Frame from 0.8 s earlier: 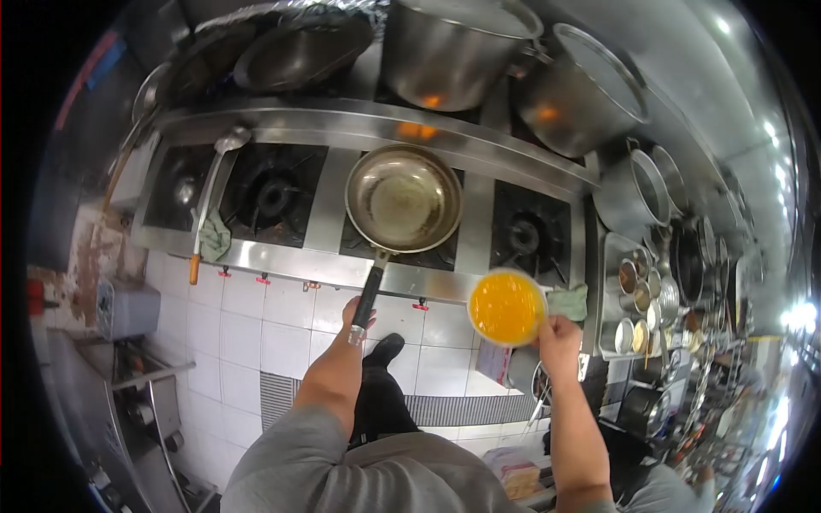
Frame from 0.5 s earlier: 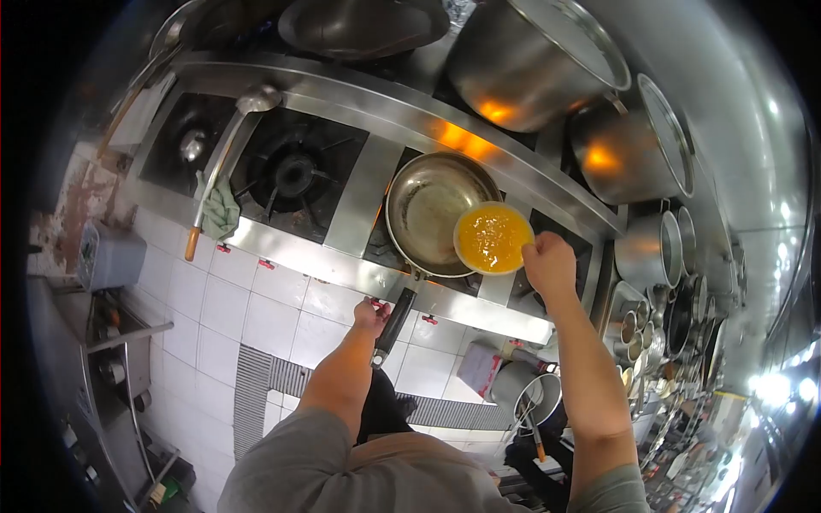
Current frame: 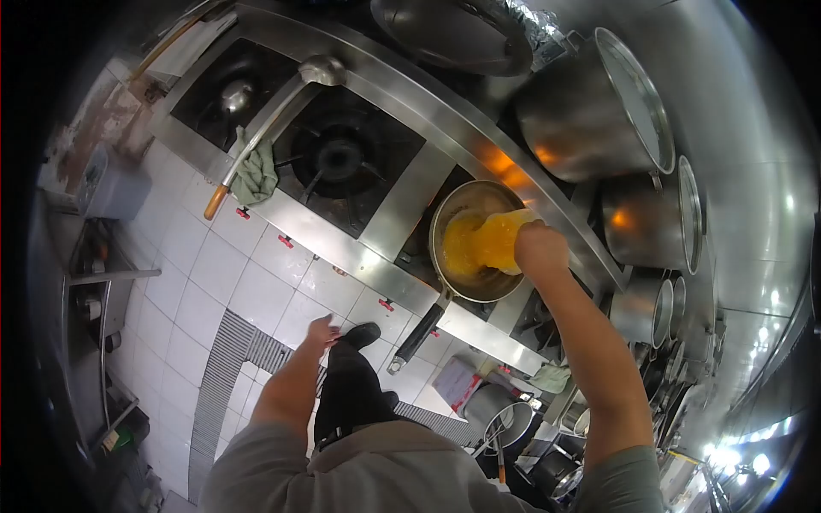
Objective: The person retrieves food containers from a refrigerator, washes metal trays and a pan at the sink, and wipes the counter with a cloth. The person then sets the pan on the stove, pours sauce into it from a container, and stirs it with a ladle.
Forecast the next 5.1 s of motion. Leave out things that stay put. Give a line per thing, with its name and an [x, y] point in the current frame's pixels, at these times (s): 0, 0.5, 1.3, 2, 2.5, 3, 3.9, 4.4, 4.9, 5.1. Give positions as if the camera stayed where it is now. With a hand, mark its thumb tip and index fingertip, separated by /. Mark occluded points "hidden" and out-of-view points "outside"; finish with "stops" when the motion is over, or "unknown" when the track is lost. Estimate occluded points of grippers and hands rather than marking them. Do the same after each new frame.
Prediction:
clear plastic sauce container: [509, 241] [507, 235] [509, 252] [534, 352] [539, 361] stops
long steel ladle with wooden handle: [267, 127] [267, 127] [267, 127] [250, 125] [284, 172] [637, 288] [649, 357] [652, 349] [660, 359] [663, 361]
left hand: [330, 311]/[334, 317] [314, 338]/[311, 337] [230, 261]/[212, 252] [217, 193]/[211, 192] [272, 303]/[271, 315] [556, 408]/[553, 400] [326, 405]/[320, 402] [342, 394]/[333, 389] [327, 395]/[325, 387] [333, 397]/[330, 387]
right hand: [528, 237]/[530, 236] [514, 227]/[513, 227] [537, 243]/[540, 241] [534, 371]/[530, 373] [531, 374]/[517, 377] [589, 407]/[583, 392] [641, 373]/[640, 373] [649, 362]/[647, 366] [662, 377]/[661, 376] [662, 387]/[660, 378]

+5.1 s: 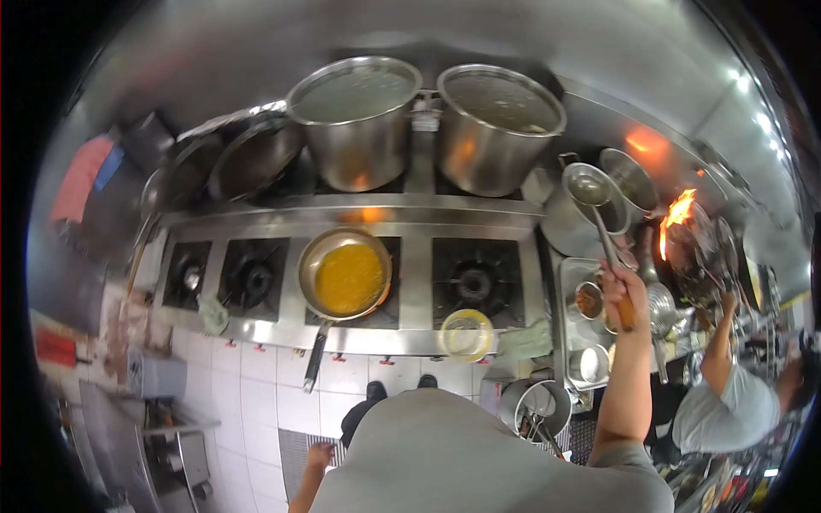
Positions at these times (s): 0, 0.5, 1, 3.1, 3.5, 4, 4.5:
long steel ladle with wooden handle: [604, 237] [441, 305] [397, 314] [369, 310] [376, 305] [383, 305] [355, 331]
left hand: [335, 446]/[333, 440] [317, 435]/[317, 435] [295, 435]/[296, 437] [296, 439]/[295, 438] [331, 468]/[331, 469] [383, 512]/[384, 512] outside
right hand: [618, 265]/[605, 258] [465, 348]/[450, 336] [405, 355]/[409, 331] [386, 358]/[387, 342] [399, 343]/[399, 322] [408, 353]/[400, 322] [303, 395]/[275, 374]

